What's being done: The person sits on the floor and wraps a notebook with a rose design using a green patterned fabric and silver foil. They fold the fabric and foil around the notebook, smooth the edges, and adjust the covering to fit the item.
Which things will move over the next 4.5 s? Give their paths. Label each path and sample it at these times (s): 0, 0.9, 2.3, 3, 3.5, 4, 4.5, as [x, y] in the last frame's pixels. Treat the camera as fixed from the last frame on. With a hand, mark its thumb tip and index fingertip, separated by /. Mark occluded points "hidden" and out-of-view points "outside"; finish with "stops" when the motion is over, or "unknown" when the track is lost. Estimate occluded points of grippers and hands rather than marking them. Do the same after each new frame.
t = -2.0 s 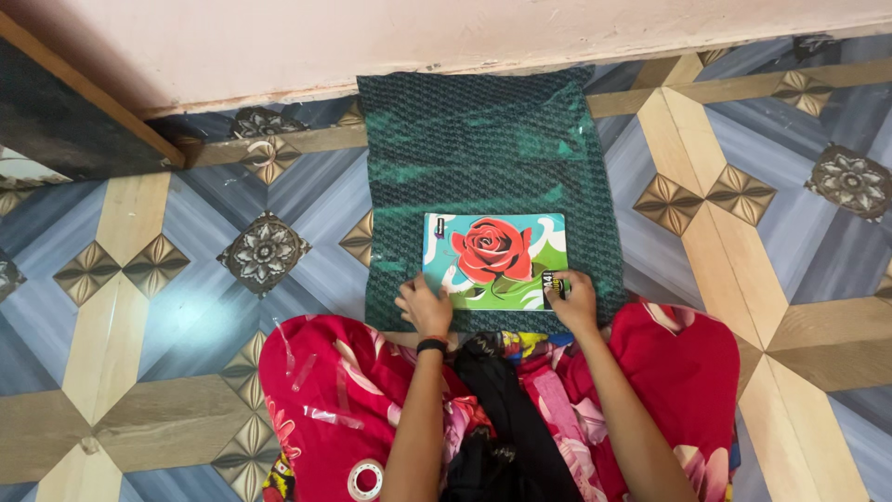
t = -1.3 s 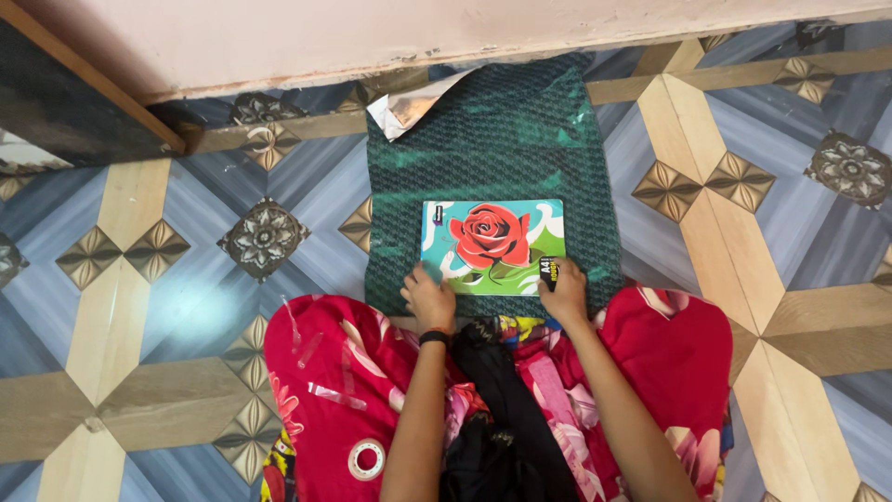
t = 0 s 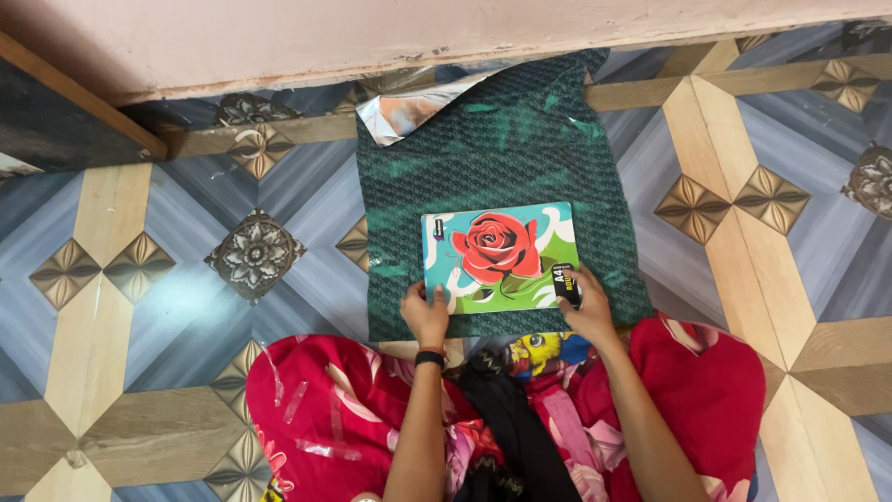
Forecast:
left hand: [439, 288]/[424, 284] [446, 291]/[423, 276] [470, 307]/[470, 305] [465, 307]/[467, 302] [442, 305]/[445, 303] [409, 310]/[417, 304] [414, 322]/[410, 312]
right hand: [560, 299]/[567, 270] [552, 304]/[567, 272] [528, 328]/[539, 307] [537, 302]/[538, 297] [538, 293]/[537, 288] stops

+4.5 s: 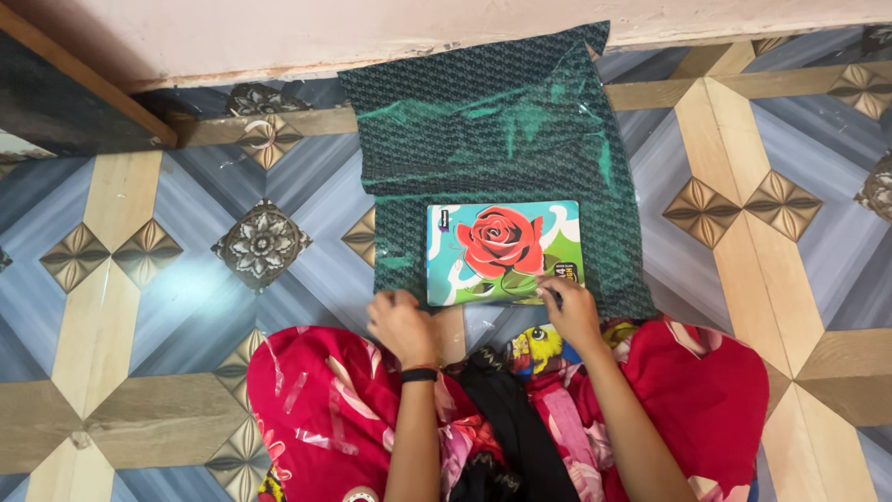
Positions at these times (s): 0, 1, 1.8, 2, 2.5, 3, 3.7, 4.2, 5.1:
left hand: [415, 314]/[412, 305] [385, 289]/[384, 287] [463, 289]/[457, 266] [507, 310]/[515, 284] [514, 318]/[522, 290] [540, 324]/[528, 272] [442, 292]/[435, 286] [452, 285]/[442, 279] [528, 284]/[514, 282]
right hand: [540, 290]/[541, 287] [540, 283]/[540, 277] [533, 282]/[536, 277] [533, 281]/[536, 276] [536, 274]/[541, 269] [546, 254]/[558, 262] [579, 286]/[585, 286] [553, 278]/[556, 264] [551, 285]/[547, 266]

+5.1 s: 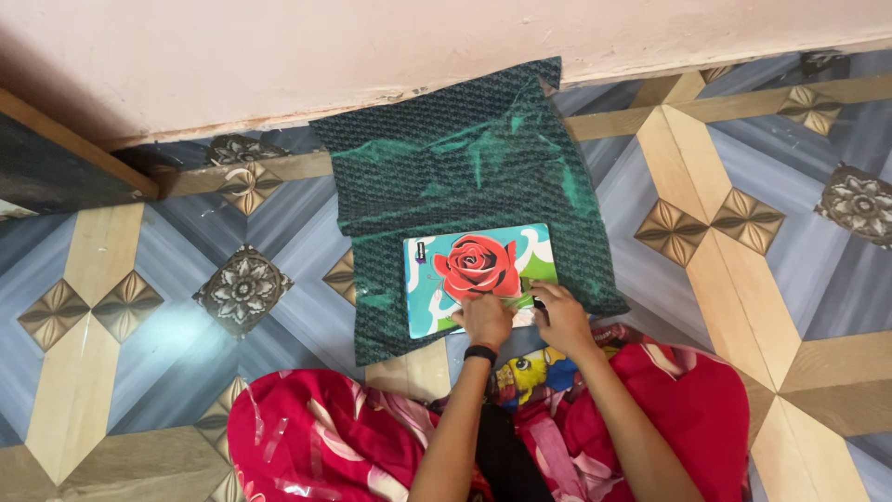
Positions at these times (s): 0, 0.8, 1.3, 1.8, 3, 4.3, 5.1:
left hand: [513, 313]/[500, 311] [511, 311]/[509, 309] [501, 319]/[503, 317] [501, 314]/[501, 312] [366, 326]/[366, 326] [505, 316]/[493, 304] [504, 320]/[500, 309]
right hand: [535, 312]/[529, 294] [532, 309]/[527, 291] [521, 321]/[518, 315] [549, 330]/[548, 304] [556, 313]/[551, 282] [554, 308]/[549, 276] [559, 315]/[552, 276]

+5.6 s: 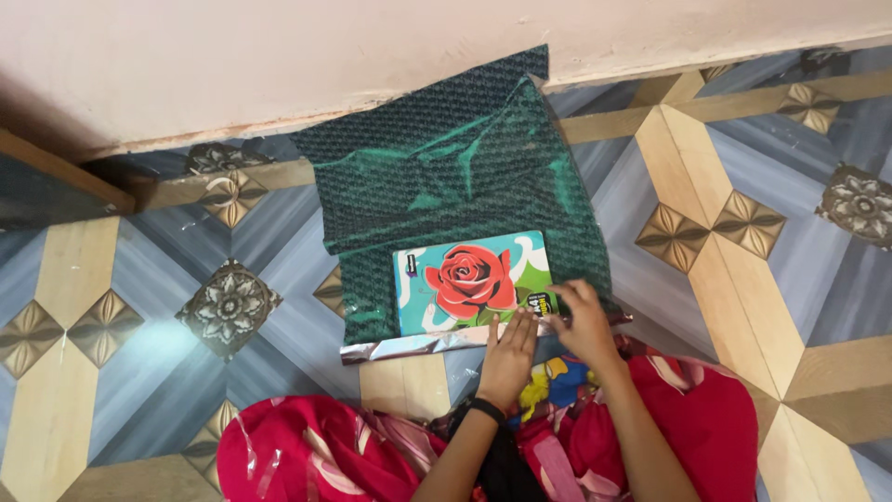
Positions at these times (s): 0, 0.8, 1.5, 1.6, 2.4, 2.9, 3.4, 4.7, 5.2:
left hand: [524, 350]/[533, 317] [525, 350]/[535, 317] [525, 348]/[535, 317] [525, 348]/[535, 317] [526, 350]/[535, 320] [525, 350]/[532, 320] [524, 349]/[532, 317] outside [292, 498]/[276, 499]
right hand: [553, 316]/[550, 288] [563, 314]/[556, 310] [558, 309]/[556, 307] [561, 305]/[558, 301] [557, 318]/[550, 314] [553, 320]/[545, 281] [537, 289]/[554, 276] [561, 346]/[562, 332] [567, 353]/[566, 336]

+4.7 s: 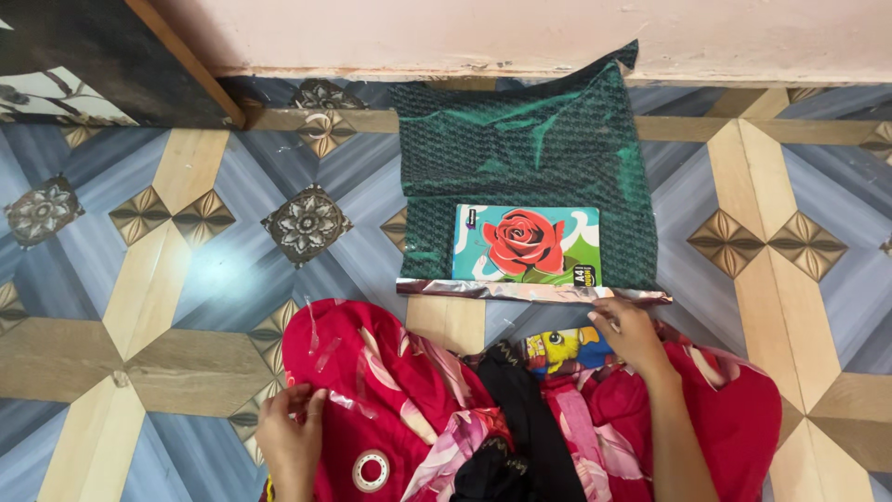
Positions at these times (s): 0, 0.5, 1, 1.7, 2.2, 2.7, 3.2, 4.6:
clear tape strip: [351, 404] [354, 406] [354, 412] [511, 347] [493, 304] [478, 279] hidden hidden
left hand: [322, 391]/[306, 388] [335, 390]/[321, 387] [351, 410]/[340, 392] [504, 347]/[504, 331] [481, 284]/[483, 282] [465, 271]/[464, 263] [444, 277]/[449, 259] [447, 280]/[434, 257]
right hand: [594, 316]/[596, 306] [597, 326]/[599, 312] [596, 324]/[598, 309] [524, 364]/[523, 361] [509, 332]/[504, 329] [492, 309]/[489, 288] [479, 290]/[487, 283] [480, 277]/[499, 225]

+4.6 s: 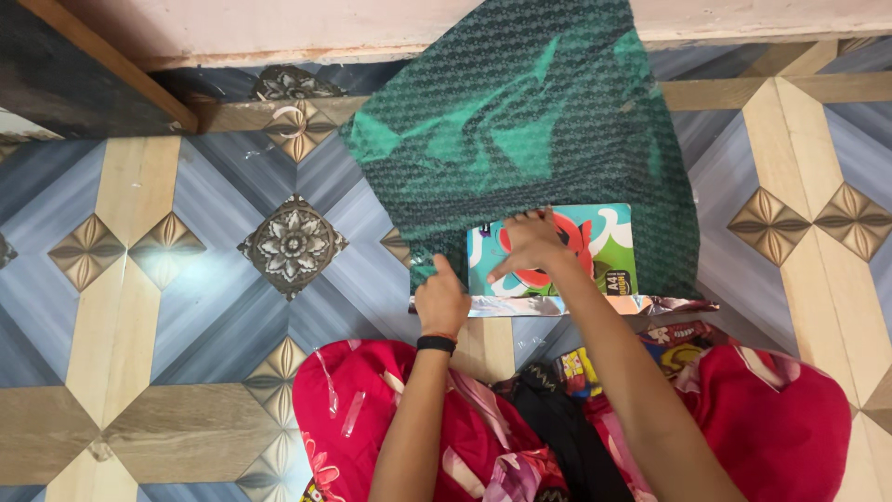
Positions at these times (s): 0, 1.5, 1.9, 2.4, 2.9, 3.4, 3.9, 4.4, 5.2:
green foil-backed wrapping sheet: [530, 165] [535, 174] [539, 172] [538, 171] [539, 172] [539, 172] [540, 171] [536, 171] [538, 181]
left hand: [457, 290]/[441, 266] [436, 279]/[433, 255] [495, 304]/[493, 305] [480, 286]/[477, 280] [482, 289]/[480, 279] [481, 293]/[474, 262] [484, 286]/[459, 264] [467, 312]/[473, 272] [490, 276]/[478, 247]
right hand: [495, 286]/[508, 222] [506, 311]/[496, 228] [505, 307]/[494, 224] [503, 309]/[496, 229] [503, 310]/[496, 228] [503, 310]/[495, 227] [505, 311]/[495, 229] [499, 312]/[493, 228] [573, 356]/[581, 320]

